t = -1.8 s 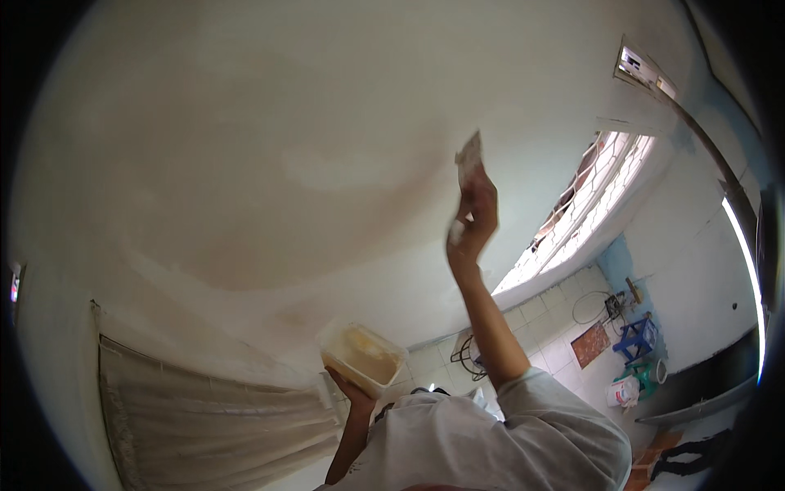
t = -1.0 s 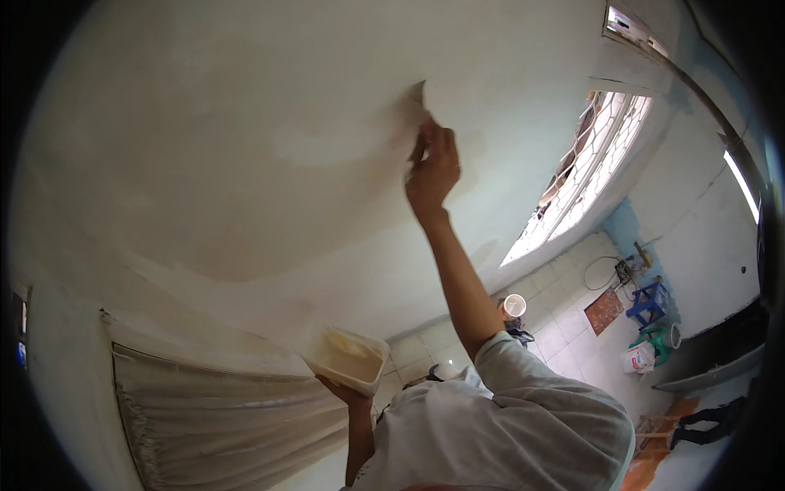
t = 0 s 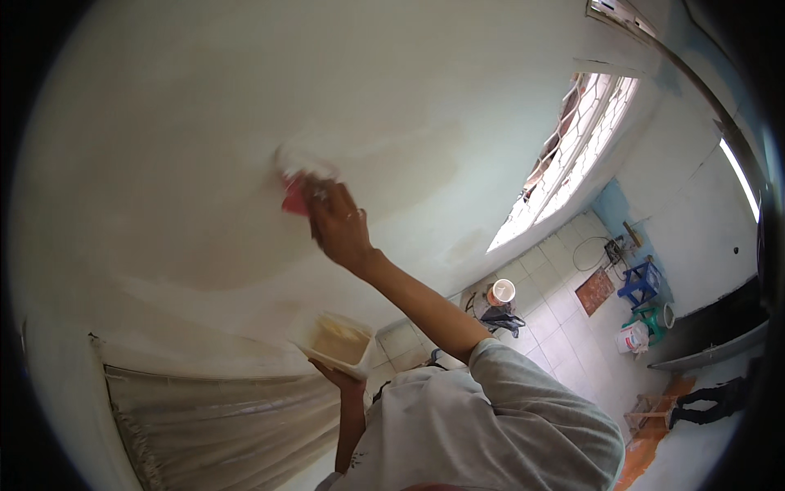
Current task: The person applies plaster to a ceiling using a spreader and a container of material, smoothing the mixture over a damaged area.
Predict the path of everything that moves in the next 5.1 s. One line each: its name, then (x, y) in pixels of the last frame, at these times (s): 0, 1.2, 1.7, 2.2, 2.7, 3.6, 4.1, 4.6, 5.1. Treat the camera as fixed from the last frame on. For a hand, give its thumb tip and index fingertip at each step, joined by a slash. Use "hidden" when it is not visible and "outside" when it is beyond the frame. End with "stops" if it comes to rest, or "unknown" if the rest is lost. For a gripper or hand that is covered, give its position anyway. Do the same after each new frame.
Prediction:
red plaster spreader: (303, 179) (338, 139) (472, 135) (275, 188) (321, 121) (338, 180) (303, 180) (439, 98) (424, 144)
translucent plastic plaster container: (336, 340) (335, 331) (340, 327) (338, 332) (338, 329) (350, 304) (346, 315) (339, 321) (326, 328)
left hand: (311, 360)/(325, 335) (310, 355)/(325, 331) (315, 346)/(334, 323) (313, 349)/(332, 326) (313, 347)/(332, 323) (325, 322)/(345, 299) (323, 334)/(340, 311) (316, 340)/(331, 315) (300, 348)/(314, 322)
right hand: (326, 208)/(315, 173) (341, 177)/(346, 145) (462, 148)/(462, 148) (309, 213)/(295, 182) (331, 161)/(333, 133) (367, 199)/(356, 175) (323, 203)/(313, 174) (432, 130)/(438, 110) (402, 174)/(413, 146)

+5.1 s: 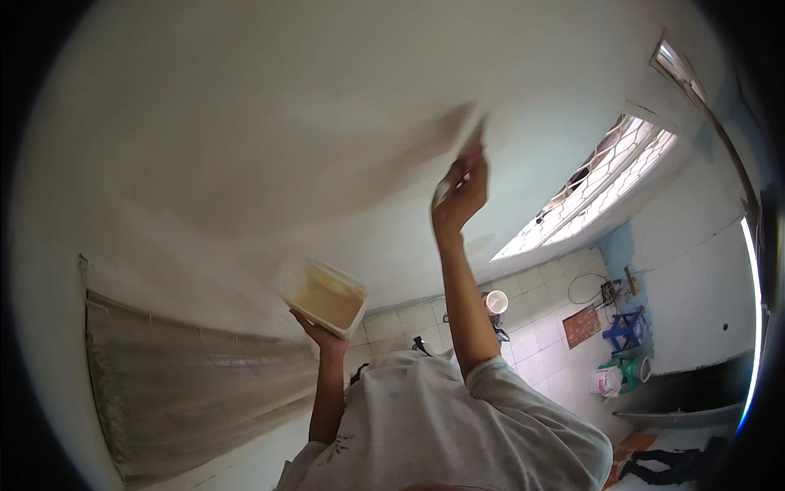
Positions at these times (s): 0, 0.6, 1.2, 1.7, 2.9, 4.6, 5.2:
red plaster spreader: (473, 141) (455, 169) (433, 187) (345, 190) (311, 309) (311, 344) (316, 344)
translucent plastic plaster container: (324, 296) (313, 303) (316, 307) (311, 325) (315, 318) (324, 343) (327, 342)
left hand: (293, 310)/(313, 287) (286, 321)/(305, 297) (291, 326)/(311, 304) (285, 342)/(305, 320) (296, 325)/(304, 302) (304, 346)/(316, 334) (288, 339)/(309, 321)
right hand: (444, 164)/(462, 140) (432, 192)/(441, 167) (417, 205)/(429, 181) (350, 221)/(355, 194) (336, 324)/(323, 309) (334, 351)/(321, 339) (332, 344)/(320, 330)

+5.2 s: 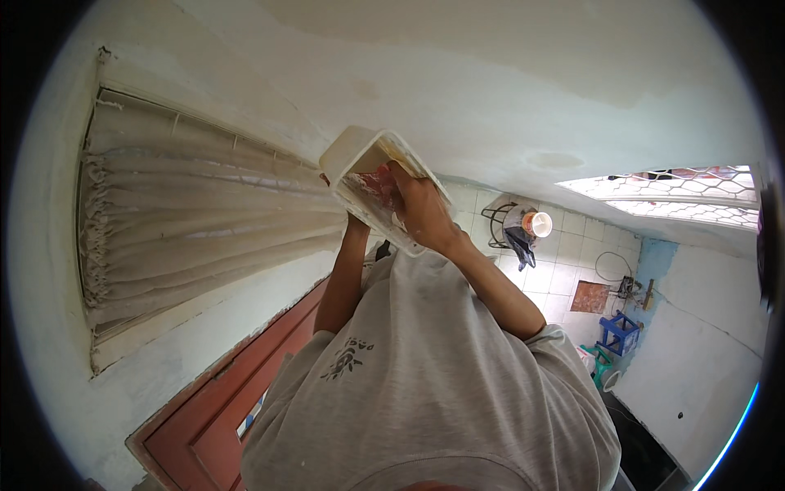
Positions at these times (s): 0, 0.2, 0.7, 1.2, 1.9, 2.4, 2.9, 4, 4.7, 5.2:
red plaster spreader: (375, 185) (381, 187) (456, 127) outside outside outside outside outside outside hidden
translucent plastic plaster container: (381, 188) (383, 187) (371, 168) (368, 165) (363, 161) (363, 164) (364, 167) stops
left hand: (336, 172)/(370, 158) (325, 173)/(362, 150) (319, 172)/(340, 144) unknown
right hand: (395, 192)/(387, 171) (399, 190)/(396, 170) (482, 131)/(480, 120) (600, 7)/outside (572, 4)/outside (555, 4)/outside (413, 1)/outside (502, 5)/outside outside unknown

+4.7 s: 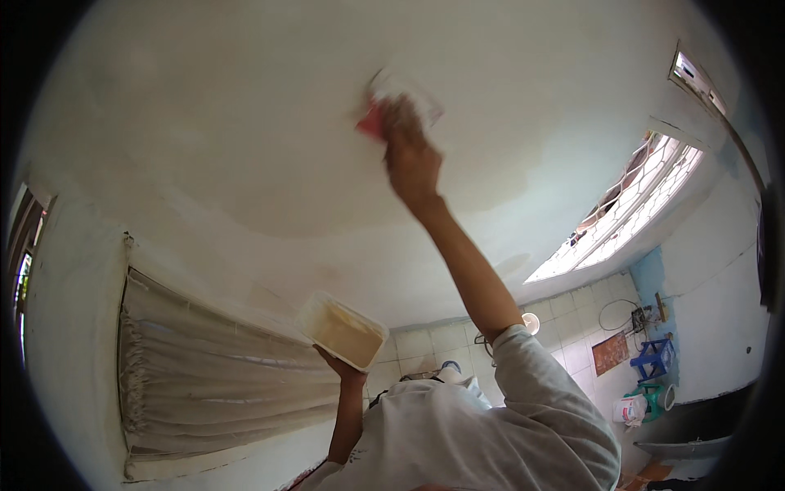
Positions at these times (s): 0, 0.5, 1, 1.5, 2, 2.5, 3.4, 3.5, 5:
red plaster spreader: (392, 107) (440, 76) (361, 202) (335, 95) (394, 54) (341, 202) (332, 66) outside (506, 131)
translucent plastic plaster container: (343, 331) (346, 333) (354, 328) (351, 328) (343, 334) (354, 319) (352, 316) (349, 321) (351, 323)
left hand: (319, 346)/(329, 322) (318, 349)/(328, 324) (323, 342)/(340, 319) (328, 340)/(335, 317) (310, 349)/(325, 321) (320, 332)/(337, 307) (317, 329)/(334, 301) (315, 336)/(331, 308) (322, 340)/(340, 317)
right hand: (402, 143)/(390, 105) (451, 117)/(434, 81) (380, 208)/(356, 189) (355, 116)/(336, 88) (416, 82)/(400, 54) (365, 207)/(341, 190) (379, 96)/(344, 73) (414, 12)/outside (483, 154)/(503, 132)

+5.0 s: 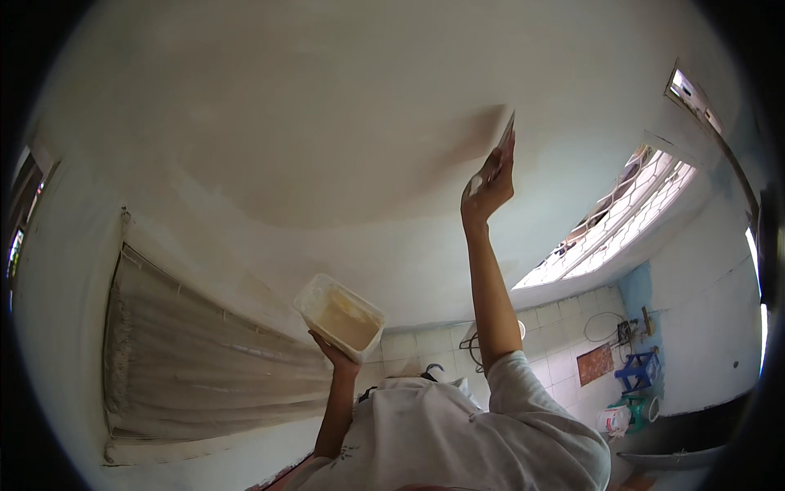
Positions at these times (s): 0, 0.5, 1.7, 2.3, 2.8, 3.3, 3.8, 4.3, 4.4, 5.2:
red plaster spreader: (505, 135) (370, 220) (421, 273) (384, 312) (398, 317) (403, 318) (441, 291) (486, 249) (489, 238) (483, 120)
translucent plastic plaster container: (341, 317) (342, 324) (356, 318) (376, 324) (393, 323) (404, 316) (392, 308) (390, 303) (389, 305) (370, 295)
left hand: (311, 333)/(330, 311) (309, 336)/(327, 317) (320, 315)/(337, 296) (360, 328)/(378, 314) (377, 331)/(393, 317) (383, 328)/(402, 312) (373, 315)/(389, 295) (355, 311)/(364, 291) (351, 314)/(363, 292) (333, 307)/(349, 284)
right hand: (482, 156)/(503, 136) (392, 237)/(381, 213) (439, 280)/(438, 276) (402, 324)/(397, 312) (420, 326)/(409, 313) (424, 330)/(407, 312) (468, 308)/(452, 289) (498, 257)/(498, 249) (495, 244)/(499, 237) (485, 127)/(498, 123)

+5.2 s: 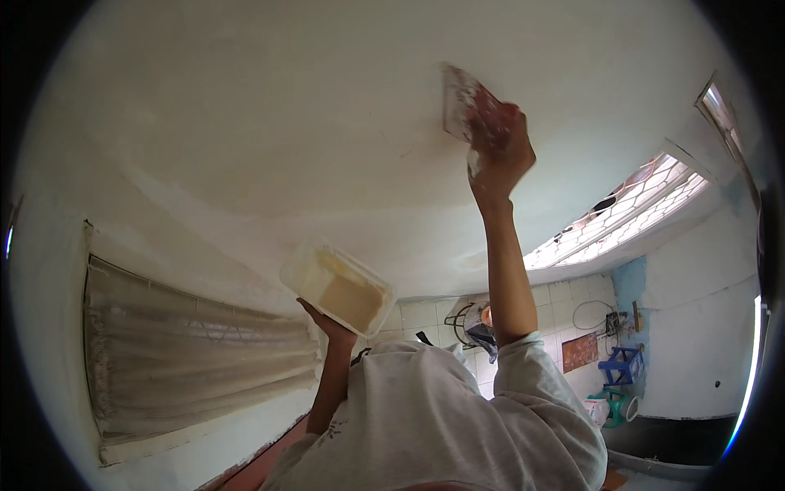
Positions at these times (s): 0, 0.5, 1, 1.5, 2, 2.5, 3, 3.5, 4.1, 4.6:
red plaster spreader: (472, 108) (426, 115) (389, 148) (429, 154) (484, 113) (480, 66) (379, 132) (438, 242) (460, 301) (455, 265)
translucent plastic plaster container: (340, 288) (336, 283) (346, 280) (334, 287) (333, 289) (337, 289) (338, 289) (363, 285) (395, 295) (371, 302)
left hand: (300, 301)/(319, 274) (298, 293)/(320, 270) (304, 289)/(326, 268) (292, 298)/(313, 274) (291, 301)/(309, 277) (294, 299)/(313, 276) (292, 301)/(313, 277) (309, 287)/(334, 267) (356, 274)/(390, 265) (326, 302)/(350, 286)
right hand: (474, 118)/(491, 113) (451, 125)/(442, 119) (406, 156)/(407, 143) (445, 165)/(447, 152) (481, 123)/(486, 116) (484, 81)/(486, 68) (400, 145)/(390, 138) (456, 249)/(454, 234) (472, 331)/(469, 311) (464, 306)/(460, 278)

